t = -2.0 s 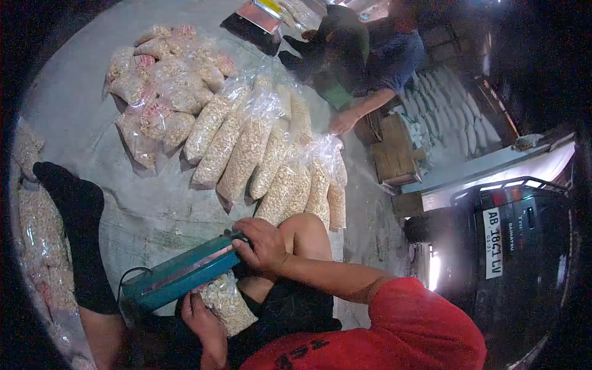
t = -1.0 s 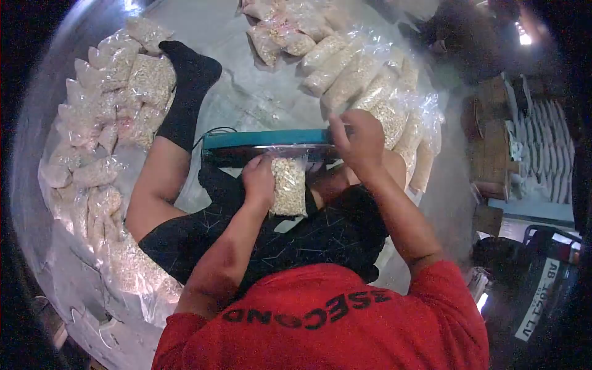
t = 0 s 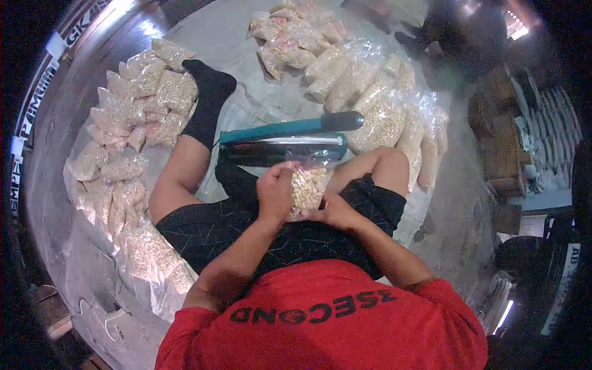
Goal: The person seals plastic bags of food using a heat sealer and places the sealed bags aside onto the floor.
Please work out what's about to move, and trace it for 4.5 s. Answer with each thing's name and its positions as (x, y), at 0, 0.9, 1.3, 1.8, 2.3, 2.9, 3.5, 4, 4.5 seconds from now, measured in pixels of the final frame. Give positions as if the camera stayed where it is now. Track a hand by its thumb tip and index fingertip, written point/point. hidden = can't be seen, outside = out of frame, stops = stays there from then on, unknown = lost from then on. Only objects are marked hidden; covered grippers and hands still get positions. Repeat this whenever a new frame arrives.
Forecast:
teal heat sealer: (287, 140) (287, 140) (287, 140) (285, 139) (280, 149) (279, 152) (278, 148) (281, 141) (285, 140)
small plastic bag of soybeans: (308, 188) (296, 175) (296, 175) (297, 177) (296, 170) (296, 165) (295, 166) (296, 174) (307, 180)
left hand: (290, 166)/(298, 166) (281, 149)/(287, 148) (281, 147)/(288, 147) (281, 149)/(288, 148) (280, 149)/(287, 150) (282, 159)/(286, 158) (280, 147)/(287, 148) (281, 147)/(288, 149) (295, 156)/(299, 156)
right hand: (303, 214)/(302, 190) (298, 183)/(312, 180) (309, 180)/(324, 179) (319, 99)/(330, 94) (316, 115)/(325, 117) (315, 119)/(320, 115) (317, 116)/(324, 114) (315, 106)/(328, 108) (320, 201)/(331, 185)

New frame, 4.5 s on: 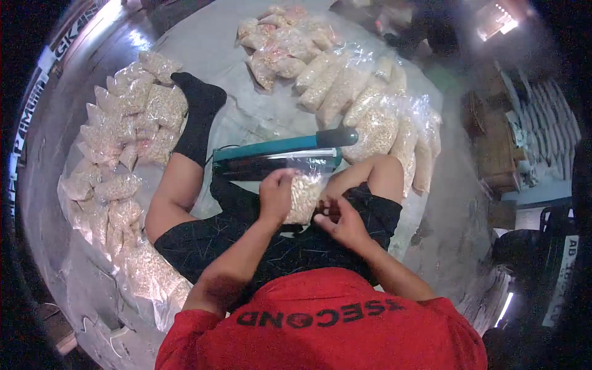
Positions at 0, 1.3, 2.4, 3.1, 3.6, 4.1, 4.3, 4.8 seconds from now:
small plastic bag of soybeans: (289, 67) (286, 71) (301, 211) (297, 211) (293, 212) (287, 197) stops
left hand: (291, 173)/(294, 172) (199, 157)/(197, 153) (293, 197)/(292, 194) (277, 202)/(272, 197) (282, 194)/(280, 193) (273, 166)/(275, 168) (272, 167)/(277, 169) (271, 161)/(277, 163)
right hand: (317, 216)/(327, 199) (296, 71)/(298, 65) (318, 196)/(316, 192) (316, 195)/(311, 194) (318, 189)/(313, 188) (306, 165)/(302, 169) (303, 166)/(300, 167) (302, 159)/(300, 164)

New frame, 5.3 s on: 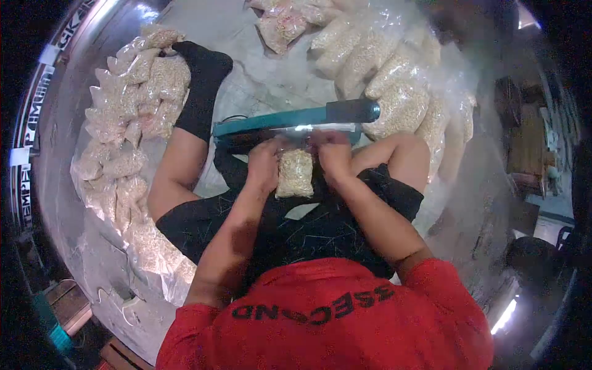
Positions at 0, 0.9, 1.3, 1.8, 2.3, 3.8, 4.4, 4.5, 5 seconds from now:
teal heat sealer: (292, 125) (280, 129) (280, 128) (274, 129) (280, 130) (288, 128) stops
small plastic bag of soybeans: (295, 171) (293, 171) (292, 169) (285, 162) (292, 167) (255, 232) (256, 228) (233, 243) hidden
left hand: (280, 139)/(289, 140) (280, 140)/(287, 141) (281, 141)/(286, 140) (277, 137)/(284, 139) (280, 140)/(286, 141) (225, 207)/(248, 198) (285, 253)/(258, 220) (242, 258)/(217, 242) (148, 213)/(119, 207)
right hand: (316, 132)/(314, 138) (336, 118)/(344, 103) (320, 143)/(337, 103) (317, 149)/(339, 103) (322, 154)/(337, 103) (259, 246)/(259, 241) (258, 202)/(233, 209) (245, 211)/(223, 239) (334, 208)/(336, 211)

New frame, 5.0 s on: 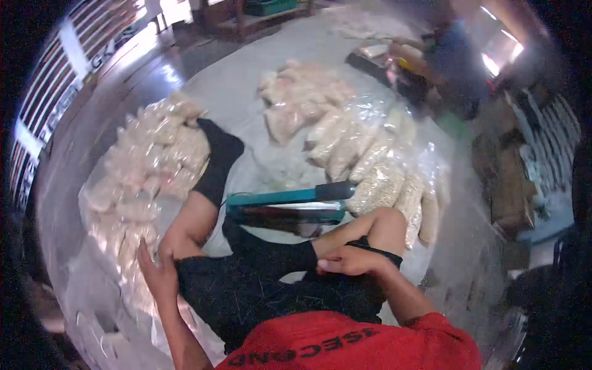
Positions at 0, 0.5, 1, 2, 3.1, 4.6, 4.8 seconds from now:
small plastic bag of soybeans: hidden (300, 99) (295, 109) (289, 264) (300, 267) (299, 259) (296, 253)
left hand: (166, 250)/(141, 239) (210, 163)/(204, 164) (205, 161)/(203, 165) (286, 262)/(279, 252) (277, 250)/(279, 249) (282, 233)/(284, 234) (280, 225)/(282, 225)
right hand: (321, 266)/(324, 270) (337, 121)/(335, 127) (302, 112)/(306, 110) (300, 256)/(303, 253) (307, 251)/(304, 248) (318, 235)/(315, 234) (314, 223)/(310, 227)

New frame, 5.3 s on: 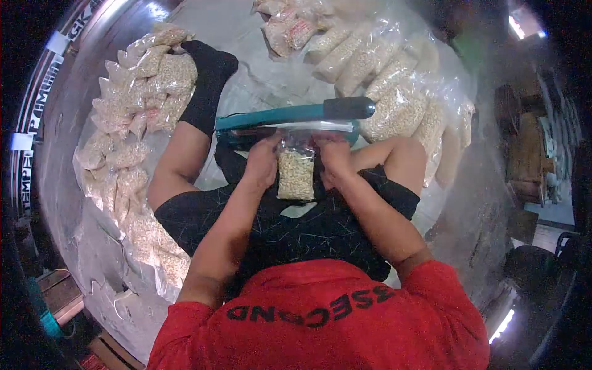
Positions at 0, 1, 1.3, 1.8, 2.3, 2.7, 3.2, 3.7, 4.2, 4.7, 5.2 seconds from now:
teal heat sealer: (290, 123) (290, 123) (281, 119) (276, 124) (280, 119) (272, 112) (278, 124) (288, 124) stops
small plastic bag of soybeans: (296, 172) (296, 171) (297, 171) (302, 172) (302, 181) (300, 182) (302, 180) (301, 169) (312, 179) (182, 238) (139, 239)
left hand: (281, 132)/(288, 134) (279, 132)/(285, 133) (278, 131)/(285, 134) (278, 139)/(285, 139) (280, 138)/(284, 142) (279, 138)/(283, 141) (280, 139)/(285, 141) (284, 135)/(290, 138) (277, 175)/(287, 172) (150, 242)/(143, 238) (141, 187)/(166, 118)
right hand: (316, 136)/(312, 137) (316, 136)/(318, 138) (355, 108)/(367, 102) (331, 116)/(341, 105) (320, 139)/(345, 106) (317, 135)/(341, 102) (328, 136)/(342, 109) (338, 128)/(361, 87) (300, 212)/(299, 181) (267, 229)/(259, 203) (328, 31)/(333, 27)

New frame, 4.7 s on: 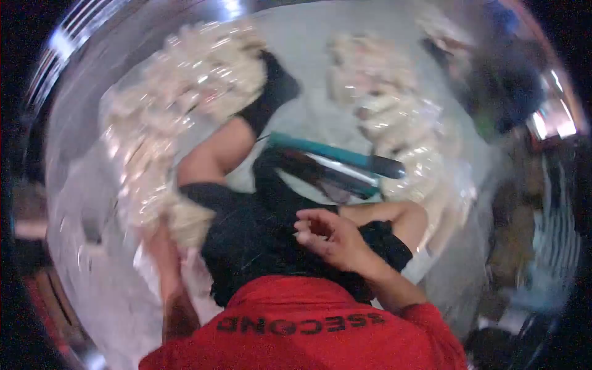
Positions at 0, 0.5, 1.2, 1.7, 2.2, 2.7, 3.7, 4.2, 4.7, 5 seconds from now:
small plastic bag of soybeans: (188, 222) (145, 204) stops
small plastic bag of soybeans: (383, 88) (383, 88) (396, 76) (333, 215) (319, 214) (316, 210) (314, 203) stops
left hand: (170, 211)/(162, 204) (250, 158)/(274, 115) (295, 136)/(318, 117) (335, 199)/(331, 195) (316, 195)/(315, 193) (317, 183)/(316, 184) (316, 167)/(321, 171) stops
right hand: (303, 239)/(301, 217) (386, 98)/(391, 96) (424, 81)/(423, 81) (364, 201)/(363, 196) (351, 206)/(346, 203) (352, 197)/(347, 197) (347, 176)/(343, 179) (348, 186)/(348, 187) (371, 161)/(379, 155) (363, 169)/(368, 163)

